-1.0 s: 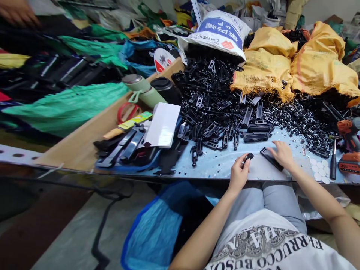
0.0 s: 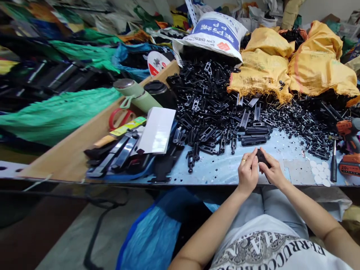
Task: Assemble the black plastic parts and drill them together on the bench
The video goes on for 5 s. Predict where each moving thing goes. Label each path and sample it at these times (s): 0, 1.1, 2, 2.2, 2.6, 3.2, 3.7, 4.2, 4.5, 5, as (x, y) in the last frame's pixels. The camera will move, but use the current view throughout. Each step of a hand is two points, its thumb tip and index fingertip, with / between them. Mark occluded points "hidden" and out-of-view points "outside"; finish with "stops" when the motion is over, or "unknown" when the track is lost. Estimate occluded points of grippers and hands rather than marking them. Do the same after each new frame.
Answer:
black plastic channel housing: (263, 158) (258, 167) (260, 169) (260, 169) (260, 169) (273, 165) stops
long black plastic arm: hidden (308, 104) (284, 172) (285, 172) (285, 170) (292, 169) (296, 172) stops
left hand: (255, 159)/(257, 150) (262, 168)/(267, 162) (280, 182)/(275, 161) (280, 183)/(275, 164) (277, 177)/(275, 166) (290, 134)/(289, 129) (271, 137)/(274, 135) (254, 162)/(259, 160) (255, 166)/(263, 167) (262, 168)/(265, 163)
right hand: (259, 165)/(258, 149) (307, 111)/(310, 108) (284, 177)/(287, 174) (286, 177)/(289, 174) (287, 173)/(288, 171) (295, 173)/(295, 169) (291, 133)/(289, 131) (288, 142)/(286, 140) (289, 159)/(289, 157) (291, 165)/(286, 164)

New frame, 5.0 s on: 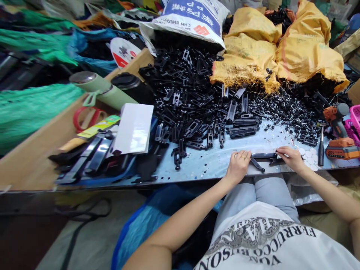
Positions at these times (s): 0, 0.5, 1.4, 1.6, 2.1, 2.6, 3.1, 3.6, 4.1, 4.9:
black plastic channel housing: (263, 156) (267, 157) (242, 138) (239, 141) stops
black plastic channel housing: hidden hidden hidden hidden (262, 149) (268, 148) (264, 149) (251, 145) (251, 154) (248, 159)
black slotted plastic link: hidden hidden hidden hidden (207, 130) (249, 145) (253, 147) hidden hidden hidden
left hand: (250, 160)/(254, 154) (269, 161)/(263, 157) (245, 140)/(244, 133) (215, 124)/(211, 118) (215, 131)/(211, 125) (249, 149)/(250, 139) (253, 153)/(255, 142) (245, 151)/(244, 139) (253, 158)/(263, 155) (261, 151)/(261, 143)
right hand: (278, 155)/(274, 154) (280, 163)/(289, 159) (243, 108)/(236, 108) (242, 107)/(237, 104) (269, 147)/(268, 140) (265, 135)/(260, 130) (258, 148)/(253, 137) (251, 145)/(248, 132) (301, 92)/(303, 92) (275, 164)/(273, 159)

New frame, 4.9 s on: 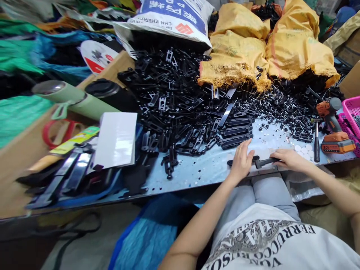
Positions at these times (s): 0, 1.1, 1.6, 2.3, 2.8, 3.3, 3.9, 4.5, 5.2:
black plastic channel housing: (243, 161) (240, 161) (251, 155) (250, 154) (251, 155) (250, 161) (252, 162) (265, 198) (233, 153)
left hand: (256, 152)/(256, 144) (261, 166)/(256, 156) (253, 130)/(256, 130) (236, 158)/(238, 157) (243, 161)/(245, 154) (253, 159)/(246, 162) (247, 155)/(243, 161) (240, 210)/(257, 192) (220, 130)/(218, 125)
right hand: (271, 164)/(269, 159) (266, 161)/(267, 159) (271, 129)/(269, 126) (269, 142)/(266, 141) (264, 152)/(262, 154) (268, 164)/(278, 156) (252, 170)/(254, 156) unknown

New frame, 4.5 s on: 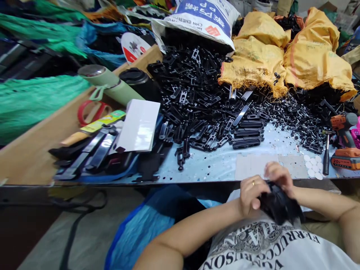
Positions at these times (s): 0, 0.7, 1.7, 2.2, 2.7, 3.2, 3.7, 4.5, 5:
black plastic channel housing: (277, 202) (247, 152) stops
black plastic channel housing: hidden (242, 108) (265, 152) (267, 157) (268, 158) (263, 159) (260, 167) (252, 166) (251, 165)
long black plastic arm: hidden hidden hidden hidden hidden hidden hidden (278, 158) (276, 171)
left hand: (259, 210)/(272, 196) (235, 130)/(234, 125) (254, 157)/(256, 151) (256, 160)/(257, 149) (261, 162)/(264, 148) (256, 159)/(259, 150) (262, 171)/(272, 166) (272, 152)/(273, 152) (267, 166)/(269, 161)

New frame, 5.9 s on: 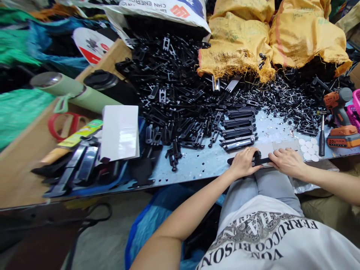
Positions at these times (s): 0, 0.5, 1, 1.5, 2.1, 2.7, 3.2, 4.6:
black plastic channel housing: (244, 159) (249, 158) (258, 156) (258, 156) (258, 156) (259, 155) (255, 152) (258, 156)
long black plastic arm: (267, 160) (272, 161) (277, 160) (277, 160) (277, 160) (277, 160) (277, 160) (269, 162)
left hand: (263, 167)/(259, 153) (271, 162)/(268, 149) (270, 117)/(272, 116) (236, 154)/(235, 151) (240, 163)/(243, 157) (250, 164)/(252, 158) (265, 162)/(264, 152) (257, 149)/(252, 154)
right hand: (269, 163)/(272, 160) (275, 163)/(277, 158) (287, 123)/(284, 121) (276, 138)/(274, 138) (272, 153)/(271, 156) (273, 154)/(272, 157) (275, 145)/(273, 142) (270, 165)/(278, 159)

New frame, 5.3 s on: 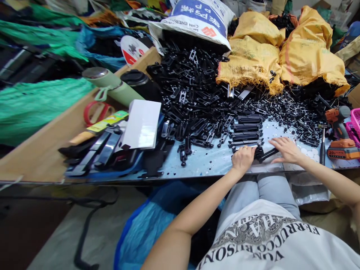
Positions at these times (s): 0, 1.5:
small hammer with black grip: (323, 146) (280, 162)
left hand: (256, 151)/(251, 154) (250, 160)/(256, 153)
right hand: (272, 161)/(270, 144) (286, 165)/(289, 175)

